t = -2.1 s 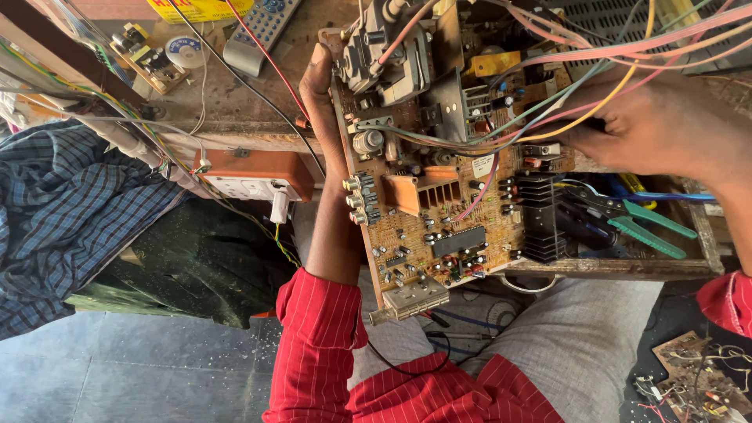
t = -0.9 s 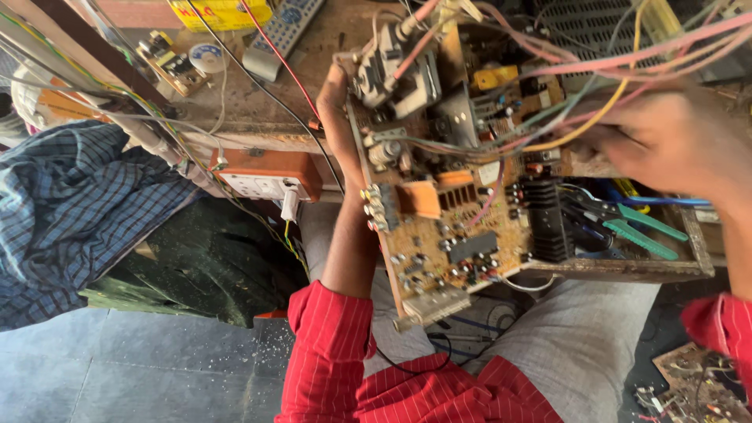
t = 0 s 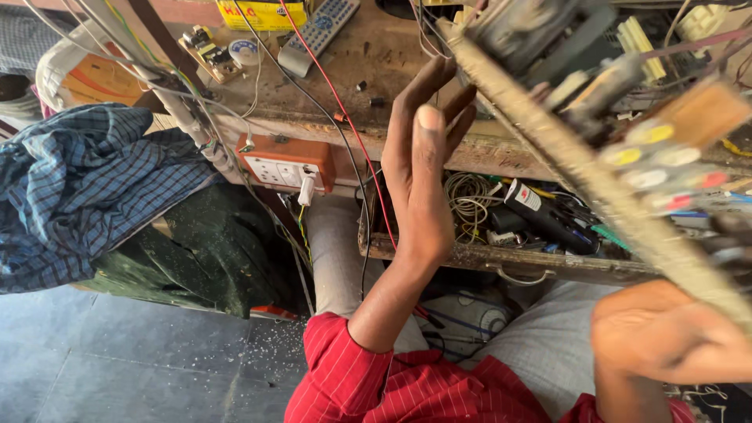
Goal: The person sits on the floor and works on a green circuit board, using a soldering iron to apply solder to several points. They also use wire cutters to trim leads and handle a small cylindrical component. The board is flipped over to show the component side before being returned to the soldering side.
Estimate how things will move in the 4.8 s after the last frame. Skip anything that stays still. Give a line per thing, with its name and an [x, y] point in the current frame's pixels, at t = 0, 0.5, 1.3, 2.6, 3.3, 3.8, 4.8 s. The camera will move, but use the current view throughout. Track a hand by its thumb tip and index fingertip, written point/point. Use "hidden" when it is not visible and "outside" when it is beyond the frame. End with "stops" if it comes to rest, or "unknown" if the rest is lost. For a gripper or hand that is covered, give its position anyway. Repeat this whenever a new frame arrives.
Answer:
large green and tan circuit board: [611, 159] [601, 139] [590, 143] [589, 143] [567, 152] [530, 157] [516, 157]
left hand: [421, 126]/[430, 85] [479, 202]/[465, 170] [507, 205]/[491, 170] [509, 202]/[496, 171] [487, 209]/[467, 175] [462, 212]/[439, 178] [452, 212]/[437, 176]
right hand: [713, 318]/[729, 311] [742, 258]/[738, 207] outside/[729, 164] outside/[723, 161] outside outside outside

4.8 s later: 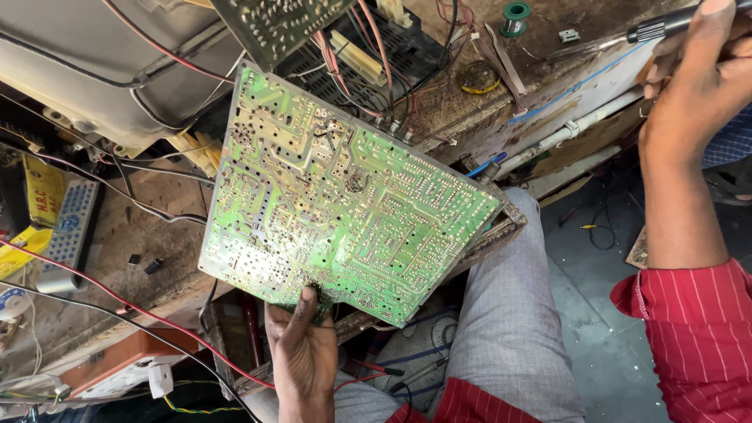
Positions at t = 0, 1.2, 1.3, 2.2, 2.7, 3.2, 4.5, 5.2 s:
large green and tan circuit board: [338, 200] [344, 195] [343, 194] [344, 192] [352, 186] [365, 187] [349, 183] [349, 186]
black-handled soldering iron: [649, 31] [655, 22] [655, 22] [658, 17] [720, 33] hidden [444, 186] [503, 142]
left hand: [308, 295]/[284, 264] [313, 296]/[286, 266] [313, 296]/[286, 266] [315, 295]/[289, 265] [322, 288]/[295, 259] [329, 275]/[306, 240] [341, 259]/[322, 230] [339, 262]/[320, 232]
right hand: [709, 23]/[678, 58] outside/[685, 31] outside/[685, 32] outside/[680, 26] outside/[742, 34] unknown

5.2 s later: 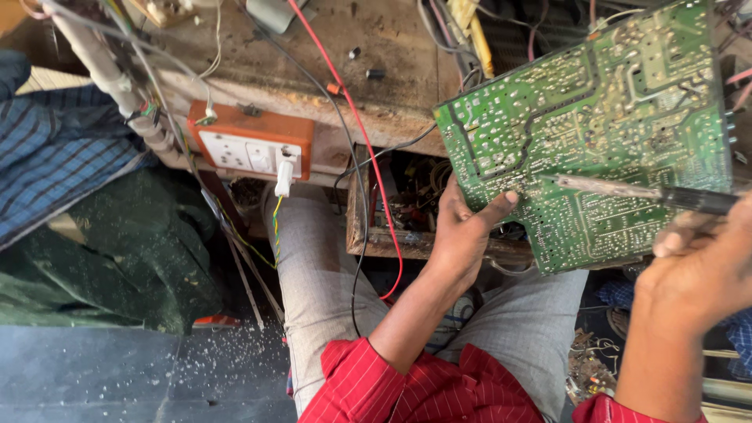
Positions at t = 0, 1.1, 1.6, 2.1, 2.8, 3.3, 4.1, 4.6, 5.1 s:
large green and tan circuit board: [593, 143] [533, 149] [521, 149] [524, 150] [528, 152] [544, 153] [598, 142] stops
black-handled soldering iron: [678, 197] outside outside [744, 198] [739, 198] [751, 215] [677, 210] [671, 196] [667, 193]
left hand: [516, 195]/[495, 162] [470, 205]/[446, 166] [462, 205]/[438, 166] [462, 205]/[439, 168] [463, 205]/[438, 168] [476, 204]/[451, 166] [514, 196]/[492, 161] [519, 195]/[501, 162] [519, 195]/[500, 162]
right hand: [747, 209]/[704, 228] outside outside outside outside outside [750, 220]/[709, 231] [747, 196]/[699, 229] [739, 195]/[696, 225]

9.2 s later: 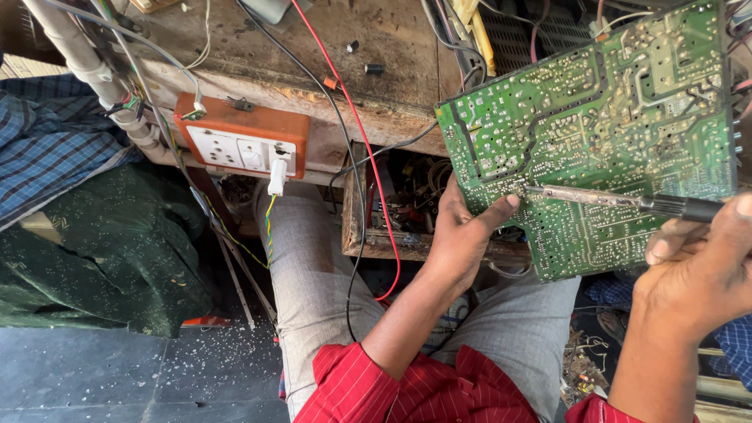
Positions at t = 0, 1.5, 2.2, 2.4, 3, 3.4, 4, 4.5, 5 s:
right hand: [742, 210]/[703, 227] [733, 221]/[695, 230] stops

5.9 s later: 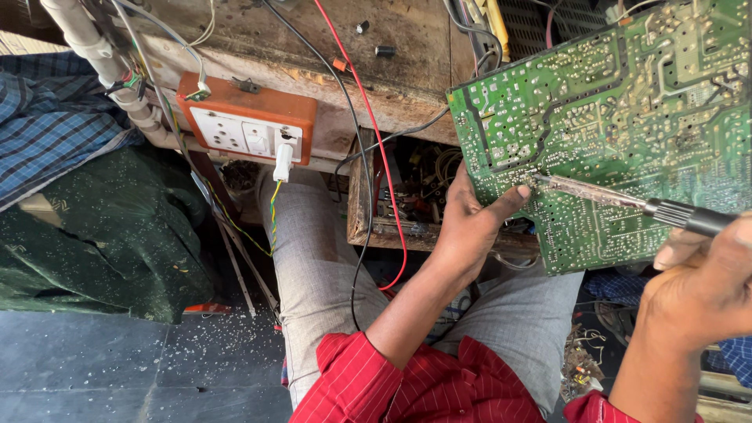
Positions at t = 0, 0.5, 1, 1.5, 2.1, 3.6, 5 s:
black-handled soldering iron: [670, 213] [656, 218] [657, 221] [646, 226] [668, 210] [672, 211] [690, 208]
right hand: [738, 238]/[702, 239] [721, 252]/[689, 250] [724, 252]/[692, 250] [706, 260]/[682, 260] [743, 234]/[695, 241] [741, 234]/[706, 236] outside/[716, 231]

